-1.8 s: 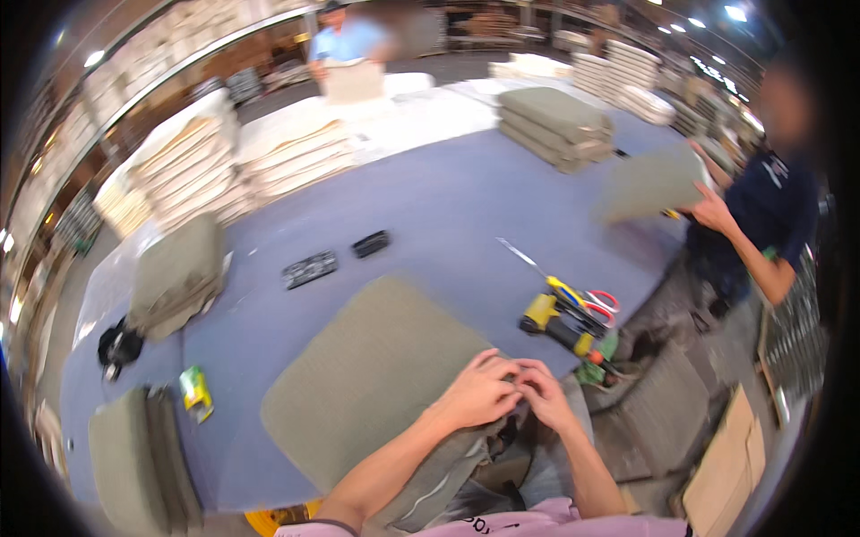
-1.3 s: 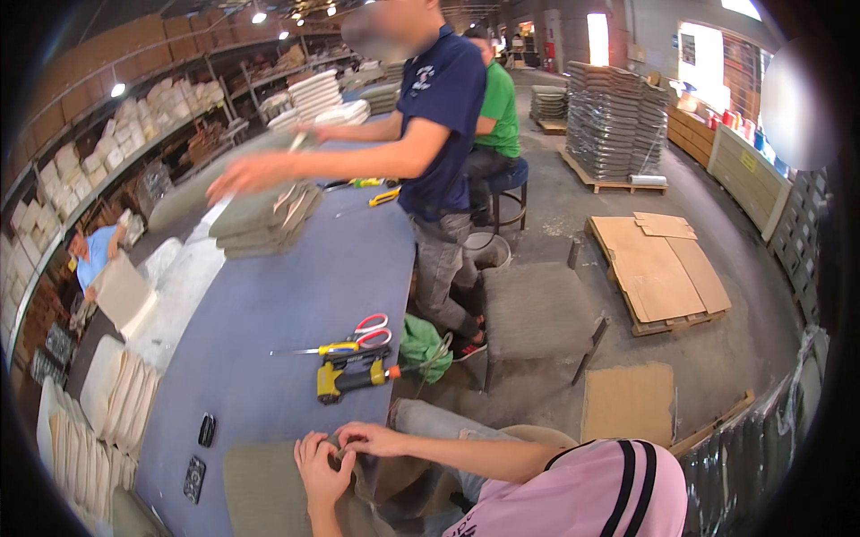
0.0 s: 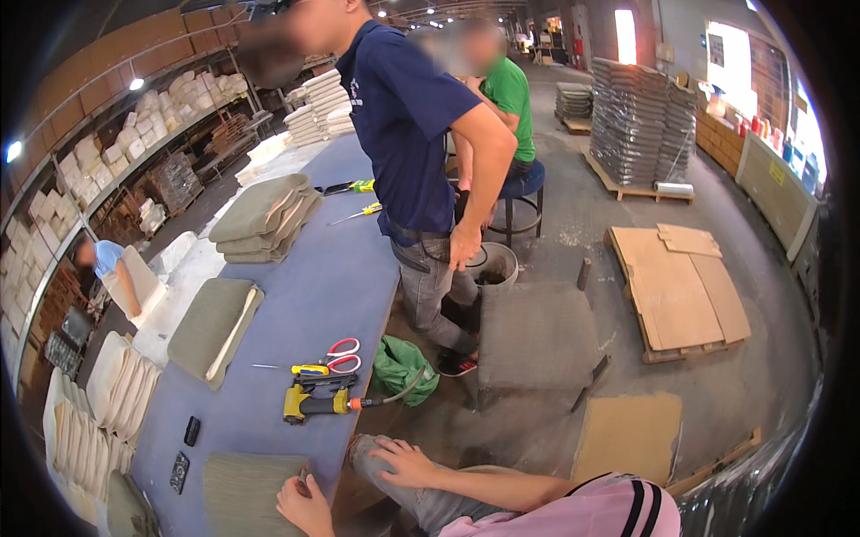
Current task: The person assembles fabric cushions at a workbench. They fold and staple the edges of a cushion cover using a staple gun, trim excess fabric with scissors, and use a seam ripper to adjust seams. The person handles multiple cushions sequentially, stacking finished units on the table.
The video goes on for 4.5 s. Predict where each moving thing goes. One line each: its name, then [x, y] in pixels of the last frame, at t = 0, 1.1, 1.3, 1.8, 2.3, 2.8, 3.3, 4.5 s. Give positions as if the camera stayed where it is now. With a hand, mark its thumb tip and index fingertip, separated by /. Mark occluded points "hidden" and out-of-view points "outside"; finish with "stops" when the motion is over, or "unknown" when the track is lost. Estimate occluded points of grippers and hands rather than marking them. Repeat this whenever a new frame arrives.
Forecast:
olive green fabric cushion: [255, 499] [253, 491] [251, 494] [252, 498] [253, 506] [254, 515] [265, 533] [253, 515]
left hand: [309, 479]/[302, 483] [314, 472]/[300, 479] [309, 474]/[297, 481] [300, 474]/[291, 485] [297, 474]/[288, 484] [299, 473]/[289, 482] [212, 454]/[223, 434] [302, 475]/[297, 479]
right hand: [382, 475]/[371, 453] [379, 473]/[369, 456] [379, 472]/[369, 453] [388, 462]/[380, 445] [390, 461]/[382, 444] [394, 457]/[386, 439] [327, 421]/[319, 418] [312, 472]/[307, 464]

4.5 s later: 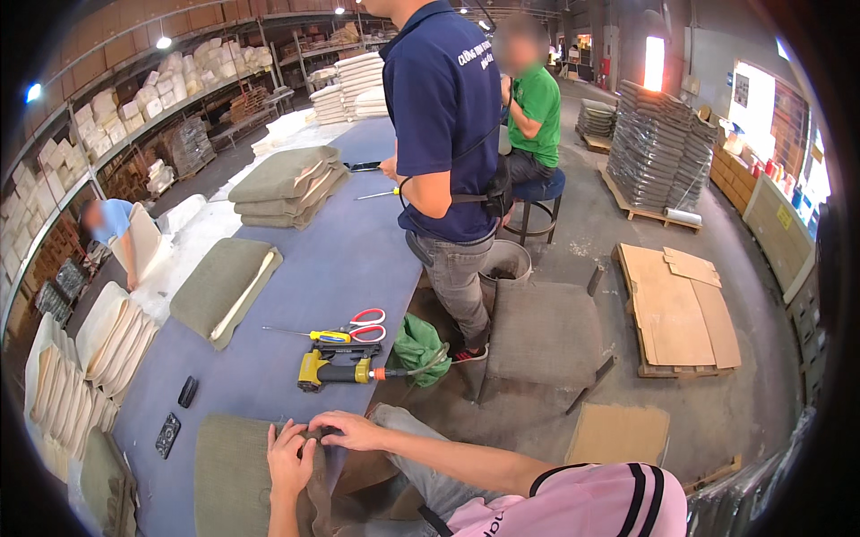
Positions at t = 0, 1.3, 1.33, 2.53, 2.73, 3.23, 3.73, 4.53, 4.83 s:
yellow and black staple gun: [325, 372] [334, 385] [348, 391] [357, 431] [361, 430] [356, 433] [360, 437] [363, 442] [374, 444]
right hand: [322, 441]/[317, 432] [343, 401]/[336, 379] [354, 408]/[349, 390] [367, 448]/[363, 436] [369, 452]/[368, 441] [363, 451]/[365, 441] [370, 457]/[367, 447] [375, 464]/[371, 447] [387, 465]/[378, 446]

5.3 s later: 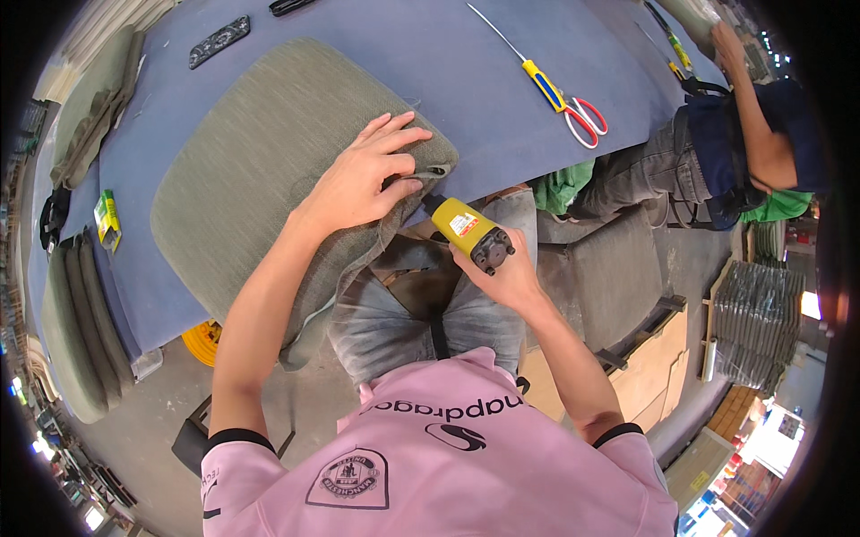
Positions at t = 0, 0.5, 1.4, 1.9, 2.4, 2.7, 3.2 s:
yellow and black staple gun: [468, 231] [461, 234] [452, 240] [466, 250] [445, 251] [439, 251] [440, 256]
left hand: [414, 187]/[388, 184] [419, 189]/[396, 186] [413, 191]/[391, 189] [398, 207]/[377, 204] [397, 196]/[382, 195] [401, 192]/[384, 193] [389, 204]/[372, 206]
right hand: [453, 264]/[460, 227] [447, 268]/[452, 233] [442, 270]/[455, 231] [453, 276]/[467, 239] [443, 279]/[448, 235] [440, 280]/[448, 233] [433, 288]/[442, 236]

